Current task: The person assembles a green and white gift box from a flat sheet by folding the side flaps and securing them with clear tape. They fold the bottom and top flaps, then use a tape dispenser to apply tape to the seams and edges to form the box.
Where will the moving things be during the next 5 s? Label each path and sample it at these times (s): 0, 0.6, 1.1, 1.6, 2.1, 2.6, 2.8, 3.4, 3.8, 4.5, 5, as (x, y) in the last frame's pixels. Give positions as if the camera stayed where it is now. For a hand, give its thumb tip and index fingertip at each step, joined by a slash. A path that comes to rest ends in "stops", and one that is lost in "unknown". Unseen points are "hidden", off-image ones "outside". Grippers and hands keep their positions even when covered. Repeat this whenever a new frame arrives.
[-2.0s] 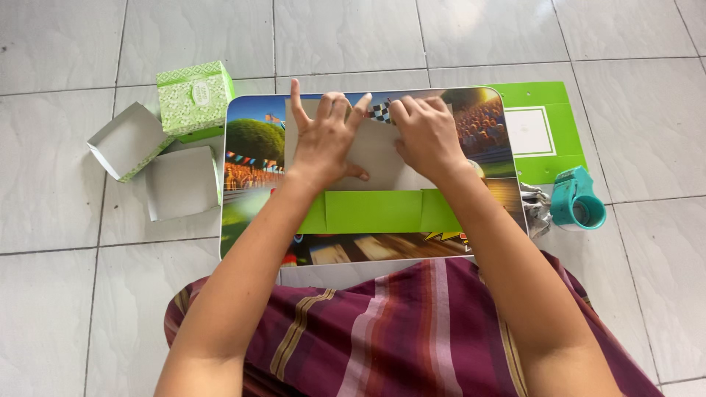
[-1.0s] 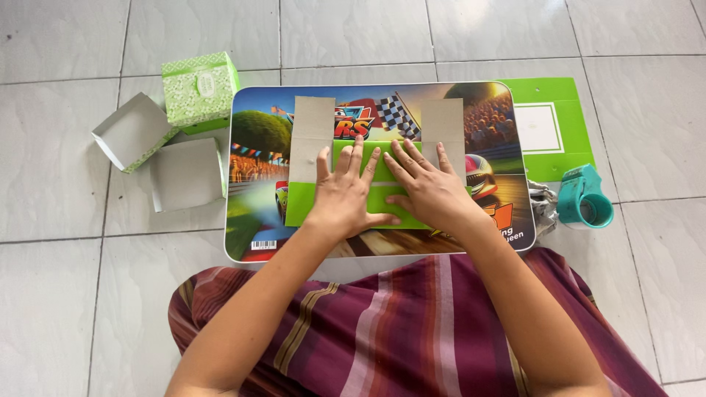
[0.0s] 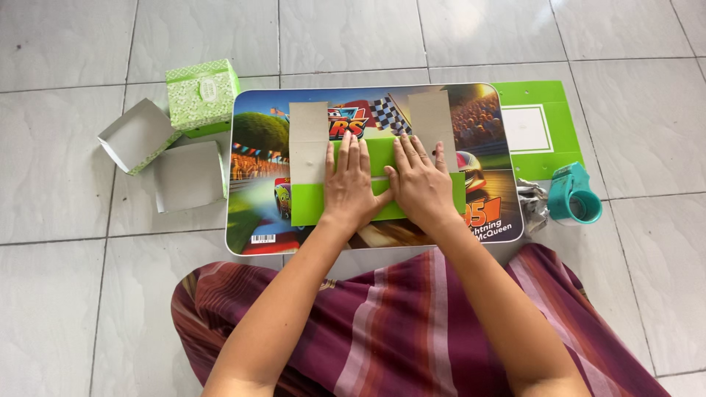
left hand: (393, 183)/(359, 136) (389, 171)/(387, 138) (355, 157)/(350, 136) (344, 162)/(342, 143) (345, 159)/(338, 141) (344, 161)/(337, 140) (350, 162)/(347, 141) (397, 166)/(383, 137) (384, 166)/(382, 138) (346, 163)/(340, 140) (351, 167)/(351, 139)
right hand: (388, 169)/(398, 138) (394, 168)/(393, 136) (399, 166)/(396, 135) (373, 163)/(363, 132) (355, 161)/(346, 138) (443, 155)/(423, 136) (438, 159)/(419, 135) (426, 161)/(419, 125) (399, 166)/(393, 141) (396, 167)/(406, 139) (371, 174)/(366, 145)

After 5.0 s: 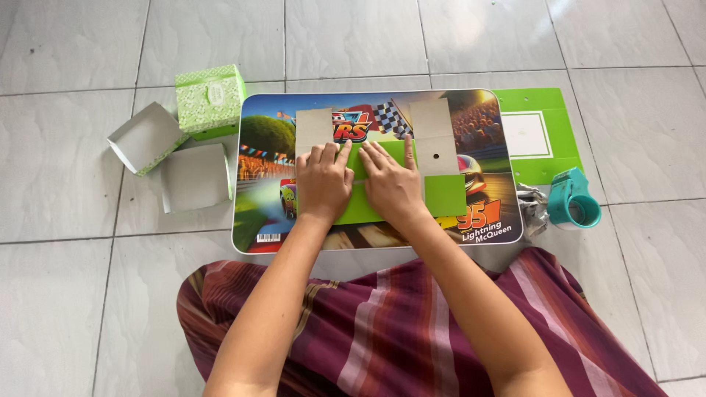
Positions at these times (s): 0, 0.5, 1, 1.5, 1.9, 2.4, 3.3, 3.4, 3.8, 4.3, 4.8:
left hand: (350, 167)/(350, 141) (348, 167)/(347, 142) (399, 172)/(395, 143) (331, 162)/(329, 145) (318, 179)/(308, 96) (315, 160)/(330, 123) (349, 166)/(328, 138) (338, 147)/(316, 115) (356, 166)/(333, 152) (391, 184)/(341, 142) (406, 180)/(410, 140)
right hand: (370, 175)/(365, 147) (410, 165)/(407, 140) (407, 169)/(408, 142) (411, 168)/(408, 140) (408, 168)/(406, 140) (427, 178)/(418, 114) (440, 173)/(422, 92) (442, 169)/(421, 89) (433, 156)/(420, 105) (442, 169)/(431, 151) (415, 166)/(421, 135)

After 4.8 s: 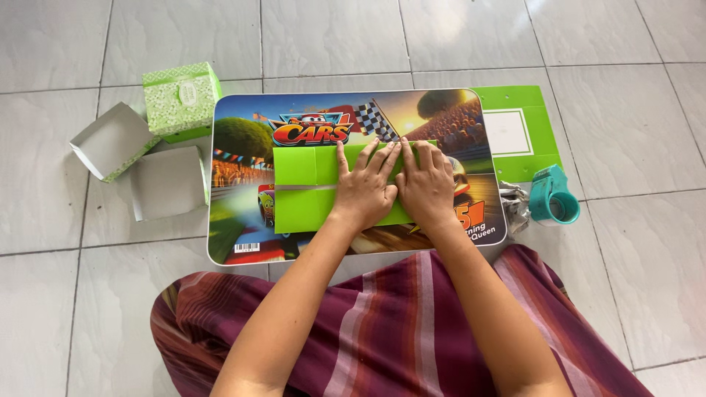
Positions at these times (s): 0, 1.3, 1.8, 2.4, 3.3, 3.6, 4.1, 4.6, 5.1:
green and white cardboard box blank: (360, 183) (362, 184) (362, 176) (366, 173) stops
left hand: (392, 185)/(396, 144) (390, 184)/(380, 137) (381, 156)/(369, 115) (326, 169)/(305, 133) (313, 168)/(309, 142) (318, 166)/(310, 138) (296, 165)/(279, 139) (301, 164)/(274, 136) (298, 164)/(299, 139)
right hand: (400, 171)/(406, 139) (410, 168)/(419, 142) (365, 177)/(363, 139) (356, 171)/(366, 136) (331, 160)/(320, 134) (326, 162)/(319, 134) (318, 163)/(316, 133) (322, 164)/(320, 132) (323, 167)/(325, 130)

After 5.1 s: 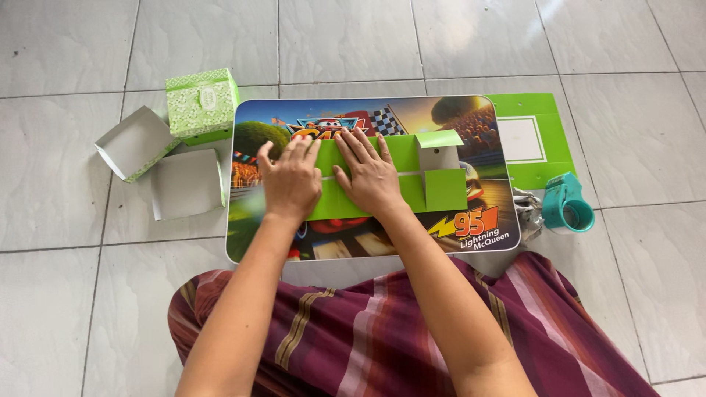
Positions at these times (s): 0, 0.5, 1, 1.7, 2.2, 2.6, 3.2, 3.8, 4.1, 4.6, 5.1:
green and white cardboard box blank: (381, 175) (382, 175) (380, 172) (380, 175) (382, 174) (400, 169) (380, 149) (378, 144) (374, 147) stops
left hand: (313, 165)/(315, 141) (333, 159)/(331, 127) (348, 158)/(335, 130) (383, 180)/(365, 134) (388, 182)/(377, 143) (398, 237)/(396, 164) (350, 158)/(361, 143) (359, 155)/(343, 114) (356, 162)/(344, 125) (357, 163)/(341, 125) (345, 137)/(325, 110)
right hand: (337, 168)/(340, 132) (340, 167)/(343, 133) (409, 137)/(420, 106) (397, 168)/(413, 133) (442, 155)/(463, 128) (467, 137)/(467, 132) (508, 144)/(504, 75) (433, 146)/(445, 138) (426, 156)/(457, 120) (386, 141)/(399, 111) (403, 137)/(415, 109)

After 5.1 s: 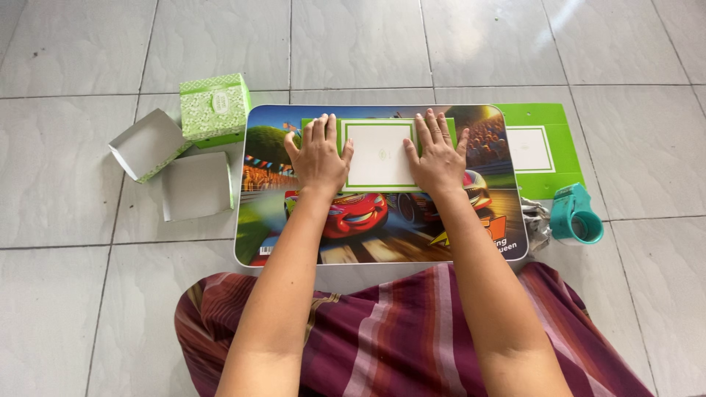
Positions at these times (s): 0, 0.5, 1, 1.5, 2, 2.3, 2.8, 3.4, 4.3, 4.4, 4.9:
left hand: (350, 141)/(331, 115) (319, 138)/(313, 121) (314, 143)/(296, 124) (387, 151)/(379, 119) (377, 148)/(369, 117) (379, 150)/(368, 118) (326, 145)/(314, 117) (324, 147)/(317, 119) (403, 145)/(396, 115) (394, 141)/(387, 114) (323, 137)/(316, 112)
right hand: (407, 142)/(419, 115) (407, 142)/(415, 116) (407, 143)/(415, 115) (409, 143)/(417, 115) (400, 148)/(417, 116) (409, 132)/(427, 102) (422, 137)/(438, 108) (337, 173)/(341, 139) (414, 156)/(417, 127) stops

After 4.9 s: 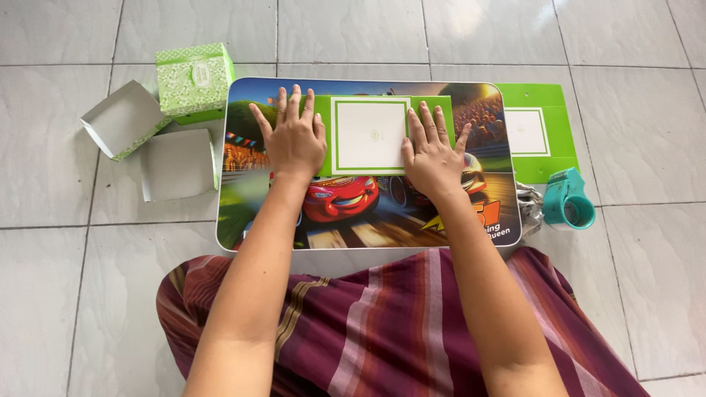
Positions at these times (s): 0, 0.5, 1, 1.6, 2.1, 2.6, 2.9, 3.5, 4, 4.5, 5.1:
green and white cardboard box blank: (371, 135) (374, 133) (376, 135) (375, 136) (376, 136) (373, 136) (374, 136) (380, 150) (392, 65) (370, 135) (372, 146)
left hand: (315, 118)/(309, 91) (318, 121)/(311, 93) (324, 119)/(318, 91) (366, 121)/(347, 91) (313, 124)/(299, 105) (306, 110)/(304, 110) (319, 115)/(307, 104) (342, 145)/(316, 85) (298, 101)/(298, 78) (308, 140)/(284, 97) (324, 136)/(288, 87)
right hand: (407, 141)/(414, 111) (338, 133)/(339, 104) (426, 119)/(443, 87) (425, 121)/(440, 90) (424, 124)/(432, 100) (413, 133)/(414, 104) (414, 133)/(415, 102) (390, 158)/(409, 97) (447, 67)/(453, 56) (382, 186)/(375, 170) (436, 116)/(433, 110)

